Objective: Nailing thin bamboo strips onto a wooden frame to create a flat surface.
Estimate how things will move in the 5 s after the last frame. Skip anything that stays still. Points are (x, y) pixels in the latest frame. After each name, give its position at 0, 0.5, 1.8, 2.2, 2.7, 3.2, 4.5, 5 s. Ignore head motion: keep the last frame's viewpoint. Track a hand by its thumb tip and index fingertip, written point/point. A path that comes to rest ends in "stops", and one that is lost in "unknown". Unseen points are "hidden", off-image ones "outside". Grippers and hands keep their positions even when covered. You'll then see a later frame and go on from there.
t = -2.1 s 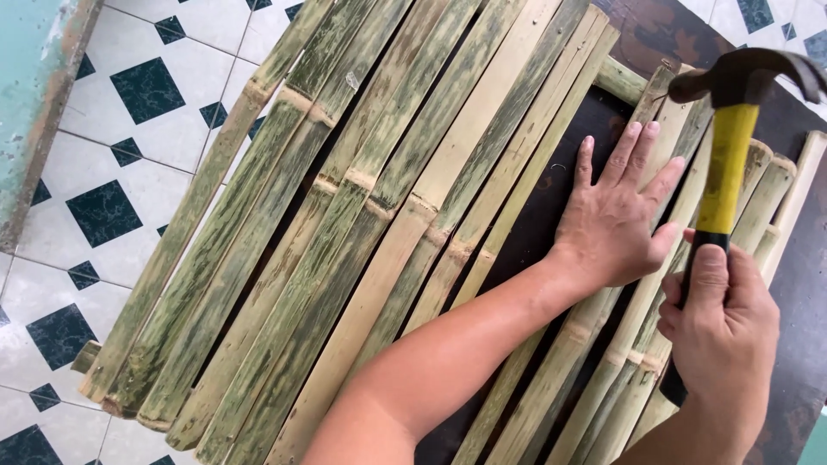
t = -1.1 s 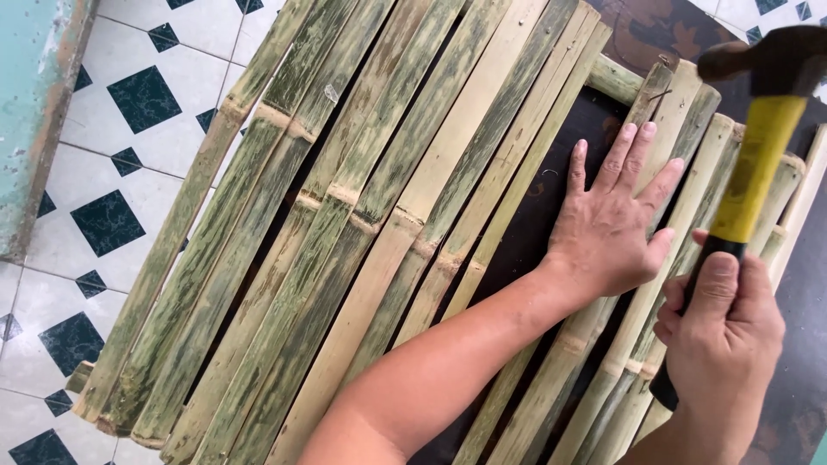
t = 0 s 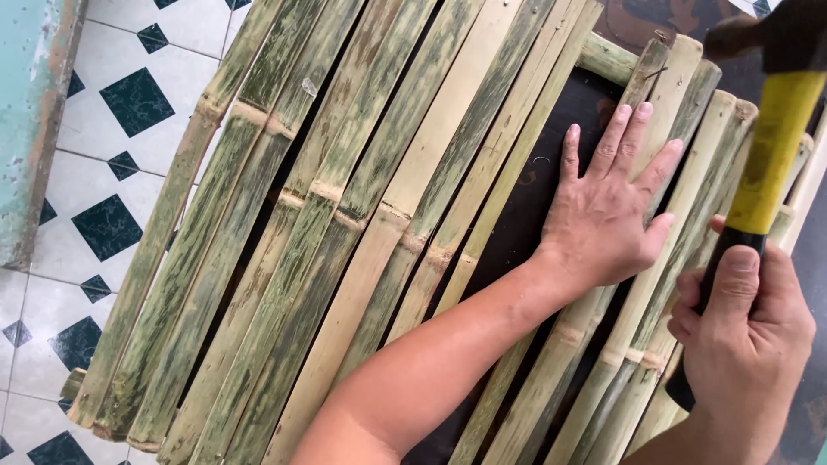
claw hammer with yellow and black handle: (752, 217) (737, 211) (720, 205) (718, 204) (726, 209) outside outside outside
bamboo slat panel on frame: (437, 254) (437, 254) (437, 254) (437, 254) (437, 254) (437, 254) (443, 274) (436, 269)
long pale bamboo strip: (804, 200) (804, 200) (804, 200) (804, 200) (804, 200) (804, 200) outside outside
left hand: (674, 220)/(682, 136) (675, 219)/(680, 136) (673, 217)/(680, 134) (673, 216)/(678, 134) (678, 212)/(680, 136) (562, 91)/outside (272, 94)/(247, 101) (268, 97)/(247, 102)
right hand: (737, 247)/(711, 225) (723, 239)/(696, 221) (711, 240)/(691, 219) (709, 234)/(688, 217) (721, 241)/(688, 224) (791, 403)/(785, 407) outside outside

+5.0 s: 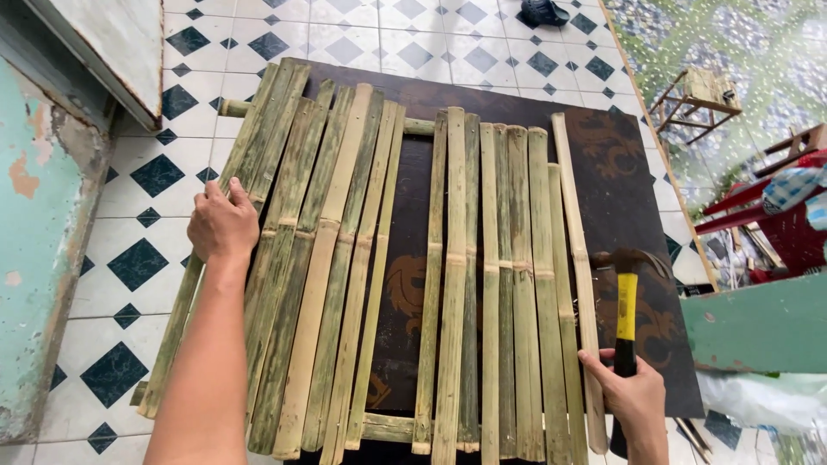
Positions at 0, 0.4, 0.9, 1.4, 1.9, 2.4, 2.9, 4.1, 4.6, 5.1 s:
claw hammer with yellow and black handle: (625, 336) (628, 348) (676, 322) (672, 322) (632, 336) (584, 332) (604, 333) (574, 327) (572, 327) (582, 343)
long pale bamboo strip: (581, 274) (588, 280) (645, 264) (643, 261) (654, 235) stops
green bamboo strip with pale underside: (567, 320) (567, 320) (567, 320) (567, 320) (567, 320) (561, 341) (588, 344) (638, 282) stops
left hand: (232, 180)/(222, 193) (236, 181)/(223, 194) (240, 183)/(224, 195) (240, 182)/(224, 195) (244, 182)/(225, 197) (241, 178)/(225, 195) (239, 181)/(225, 195) (244, 179)/(228, 196) (244, 181)/(227, 195) (252, 184)/(236, 202)
right hand: (585, 351)/(597, 361) (589, 368)/(599, 376) (637, 341)/(648, 347) (636, 335)/(650, 341) (603, 349)/(605, 357) (547, 360)/(563, 366) (574, 368)/(585, 368) (550, 358)/(570, 359) (551, 360)/(569, 365) (557, 379)/(575, 386)

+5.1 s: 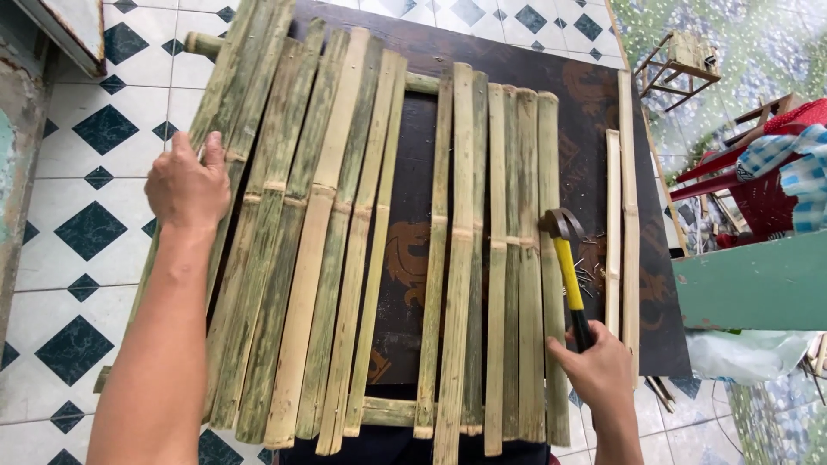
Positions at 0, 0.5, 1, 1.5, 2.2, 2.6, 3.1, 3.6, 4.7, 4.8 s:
claw hammer with yellow and black handle: (575, 304) (577, 297) (574, 290) (566, 251) (501, 110) (466, 98) (476, 112) (467, 115) (491, 56) (489, 63)
left hand: (214, 131)/(195, 154) (199, 145)/(182, 163) (198, 146)/(179, 158) (372, 111)/(355, 40) (475, 156)/(484, 130) (471, 152)/(477, 132) (471, 171)/(479, 133) (467, 161)/(471, 138) (466, 164)/(477, 132) (465, 164)/(477, 133)
right hand: (549, 340)/(567, 346) (555, 326)/(573, 326) (550, 315)/(568, 324) (559, 273)/(564, 286) (498, 131)/(489, 142) (466, 118)/(472, 93) (476, 137)/(485, 102) (468, 139)/(474, 103) (506, 79)/(496, 41) (504, 84)/(495, 49)

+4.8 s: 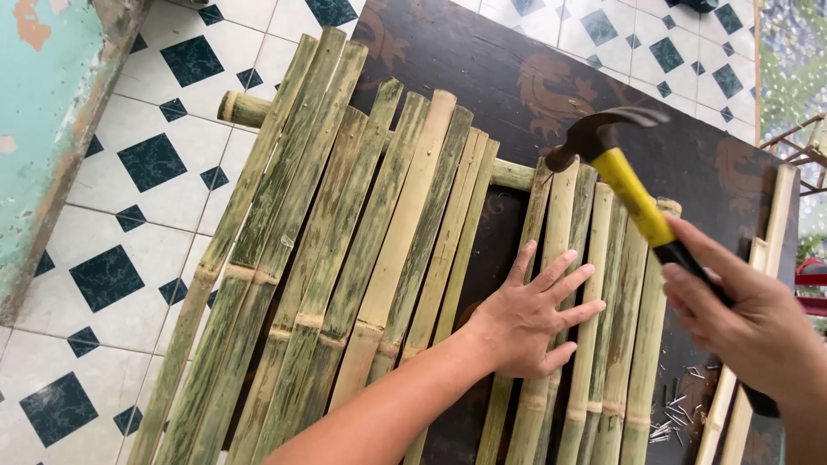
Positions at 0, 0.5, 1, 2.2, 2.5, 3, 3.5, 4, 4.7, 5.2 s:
claw hammer with yellow and black handle: (658, 236) (680, 224) (688, 232) (692, 251) (667, 256) (678, 259) (680, 268) (678, 259) (632, 279) (701, 264)
right hand: (675, 283)/(672, 217) (686, 274)/(688, 202) (688, 282)/(696, 209) (684, 302)/(706, 228) (665, 309)/(679, 240) (669, 310)/(693, 243) (667, 315)/(696, 252) (662, 306)/(691, 241) (634, 327)/(645, 260) (695, 310)/(724, 238)

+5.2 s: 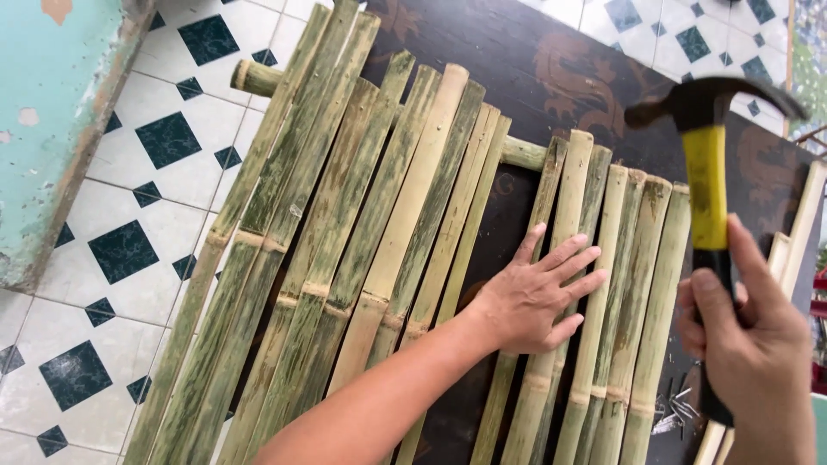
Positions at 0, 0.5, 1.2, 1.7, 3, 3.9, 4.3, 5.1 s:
claw hammer with yellow and black handle: (709, 242) (717, 286) (708, 317) (641, 323) (434, 336) (433, 341) (459, 389) (540, 463)
left hand: (584, 317)/(607, 272) (577, 143)/(544, 144) (553, 150)/(547, 172) (559, 182)/(552, 162) (433, 316)/(415, 356) (432, 323)/(413, 370) (475, 374)/(471, 365) outside/(554, 421)
right hand: (701, 287)/(734, 215) (708, 327)/(748, 264) (710, 356)/(744, 302) (627, 371)/(661, 311) (520, 224)/(538, 205) (532, 229)/(567, 195) (472, 412)/(464, 362) (617, 421)/(597, 432)

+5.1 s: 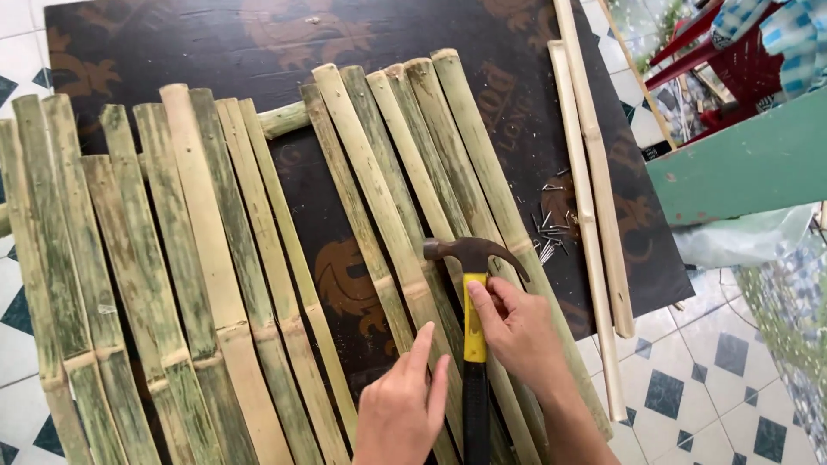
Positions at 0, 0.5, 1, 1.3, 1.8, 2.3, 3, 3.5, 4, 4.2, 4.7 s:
claw hammer with yellow and black handle: (474, 354) (483, 350) (483, 350) (483, 350) (483, 350) (483, 350) (483, 350) (483, 350) (483, 350) (483, 350) (494, 337)
small metal nail: hidden hidden hidden (535, 185) (364, 119) (279, 102) (288, 108) (297, 107) (308, 101) hidden hidden
left hand: (449, 363)/(432, 323) (418, 372)/(415, 342) (403, 370)/(406, 348) (390, 361)/(392, 335) (330, 144)/(317, 130) (305, 150)/(306, 126) (306, 147)/(302, 127) (311, 107)/(312, 99) (311, 109)/(308, 99) (314, 109)/(314, 104) (319, 109)/(314, 101)
right hand: (473, 290)/(469, 307) (578, 182)/(573, 165) (570, 166)/(568, 164) (542, 161)/(536, 152) (366, 116)/(367, 105) (285, 98)/(278, 96) (296, 97)/(294, 102) (290, 110)/(282, 104) (499, 298)/(501, 291) (483, 355)/(492, 364) (478, 343)/(474, 337)

